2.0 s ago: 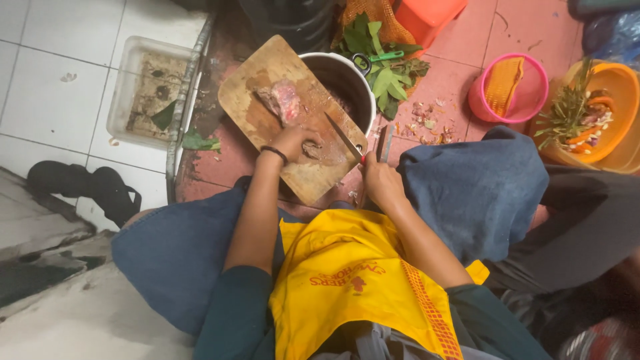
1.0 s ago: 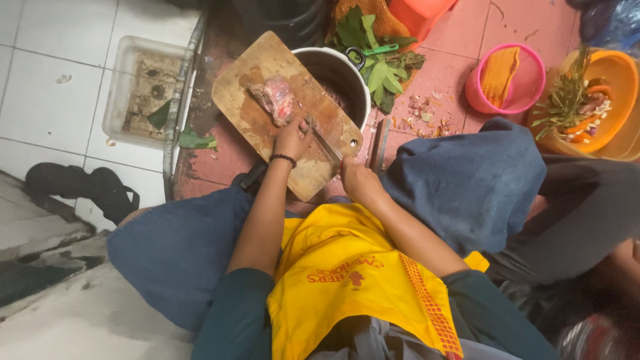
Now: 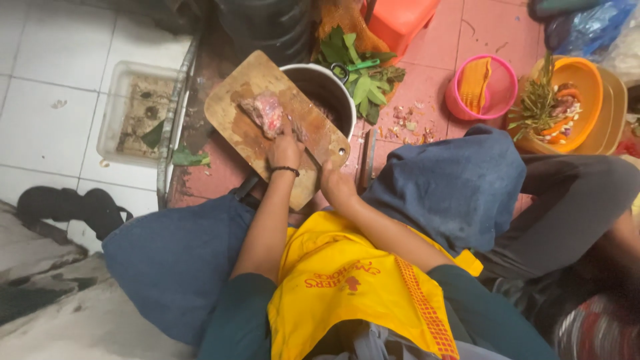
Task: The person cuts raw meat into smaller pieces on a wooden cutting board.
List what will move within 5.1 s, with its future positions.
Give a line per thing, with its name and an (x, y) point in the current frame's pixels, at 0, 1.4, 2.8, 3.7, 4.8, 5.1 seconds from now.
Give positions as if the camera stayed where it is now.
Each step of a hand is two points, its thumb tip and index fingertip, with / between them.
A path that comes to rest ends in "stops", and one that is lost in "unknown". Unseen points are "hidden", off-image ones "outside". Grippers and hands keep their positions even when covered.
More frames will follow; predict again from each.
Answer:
kitchen knife with red handle: (312, 155) (309, 138) (325, 148) (324, 147) (325, 158) (316, 144)
left hand: (297, 141)/(286, 122) (299, 132)/(294, 125) (298, 140)/(297, 129) stops
right hand: (329, 175)/(330, 162) (328, 157)/(332, 143) (339, 171)/(344, 170) (343, 172)/(347, 171) (342, 180)/(347, 178) (335, 162)/(336, 159)

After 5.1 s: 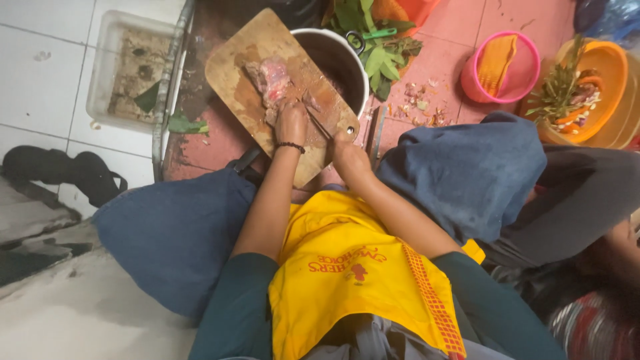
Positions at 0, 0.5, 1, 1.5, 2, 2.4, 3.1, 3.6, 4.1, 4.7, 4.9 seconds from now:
kitchen knife with red handle: (321, 125) (326, 135) (330, 141) (322, 131) (324, 138) (337, 149) (335, 139) (318, 120) (328, 128) (318, 125) (329, 146)
small strip of raw meat: (304, 104) (299, 115) (302, 123) (303, 118) (302, 117) (303, 124) (308, 123) (305, 111) (305, 119) (305, 114) (300, 118)
bunch of diced meat bits: (313, 102) (315, 109) (326, 100) stops
left hand: (305, 115)/(303, 112) (304, 123)/(297, 121) (302, 123)/(298, 119) (303, 116)/(301, 114) (304, 116)/(302, 116) (302, 120)/(295, 119) (313, 127)/(310, 119) (309, 117)/(306, 114) (304, 121)/(307, 116) (306, 117)/(310, 110) (300, 115)/(296, 108)
right hand: (340, 145)/(341, 142) (345, 154)/(345, 152) (345, 164)/(351, 162) (342, 150)/(343, 147) (343, 159)/(343, 155) (358, 172)/(360, 171) (349, 163)/(356, 162) (338, 144)/(338, 137) (346, 150)/(348, 149) (335, 145)/(335, 141) (343, 167)/(350, 165)

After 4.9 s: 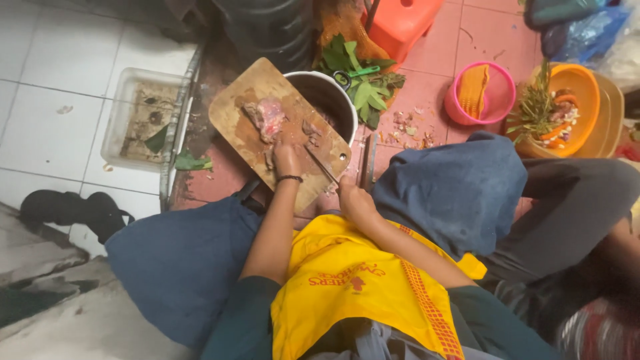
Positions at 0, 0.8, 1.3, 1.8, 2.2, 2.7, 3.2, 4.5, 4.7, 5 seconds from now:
kitchen knife with red handle: (325, 170) (330, 159) (330, 162) (325, 158) (326, 158) (320, 150) (320, 148) (326, 160) (326, 162) (315, 150)
small strip of raw meat: (296, 146) (304, 133) (304, 146) (305, 141) (304, 152) (303, 136) (297, 139) (302, 145) stops
left hand: (296, 143)/(292, 138) (307, 135)/(301, 129) (308, 146)/(304, 141) (307, 143)/(304, 141) (302, 153)/(306, 148) (305, 137)/(301, 132) (303, 146)/(298, 143) stops
right hand: (340, 189)/(346, 188) (346, 180)/(350, 179) (342, 183)/(352, 180) (343, 180)/(343, 174) (344, 176)/(346, 168) (337, 167)/(336, 161) (341, 164)/(341, 164) (344, 176)/(345, 177) (341, 183)/(348, 180) (332, 169)/(334, 167)

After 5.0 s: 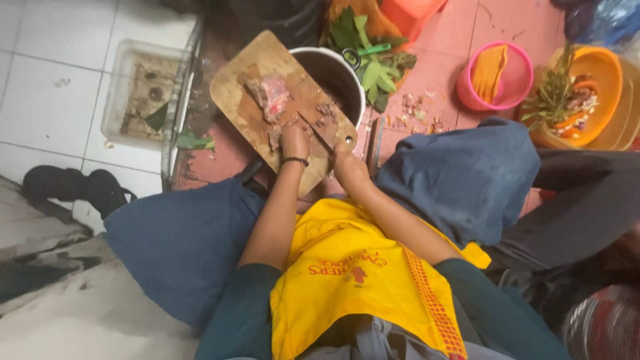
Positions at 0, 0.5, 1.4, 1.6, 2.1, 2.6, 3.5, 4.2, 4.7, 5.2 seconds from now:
kitchen knife with red handle: (320, 137) (330, 154) (329, 145) (342, 126) (336, 128) (319, 149) (318, 139) (329, 137) (327, 147) (317, 133)
small strip of raw meat: (306, 129) (310, 132) (315, 123) (333, 110) hidden hidden hidden hidden hidden hidden
small brownish piece of raw meat: (274, 138) (274, 138) (284, 138) (284, 142) (303, 133) (304, 136) (284, 140) (300, 128) (304, 127) (301, 122)
bunch of diced meat bits: (326, 112) (326, 112) (326, 112) (333, 101) hidden hidden hidden hidden hidden hidden
left hand: (304, 131)/(306, 128) (303, 134)/(306, 132) (272, 126)/(271, 125) (274, 136)/(267, 129) (307, 132)/(304, 129) (308, 142)/(299, 137) (289, 144)/(283, 144) (305, 131)/(304, 123) (304, 128)/(303, 127) (301, 127)/(303, 123)
right hand: (337, 157)/(339, 154) (342, 172)/(349, 169) (346, 165)/(351, 162) (356, 145)/(360, 143) (345, 151)/(356, 146) (336, 163)/(337, 161) (331, 160)/(338, 157) (339, 158)/(349, 157) (344, 163)/(350, 162) (335, 151)/(337, 149)

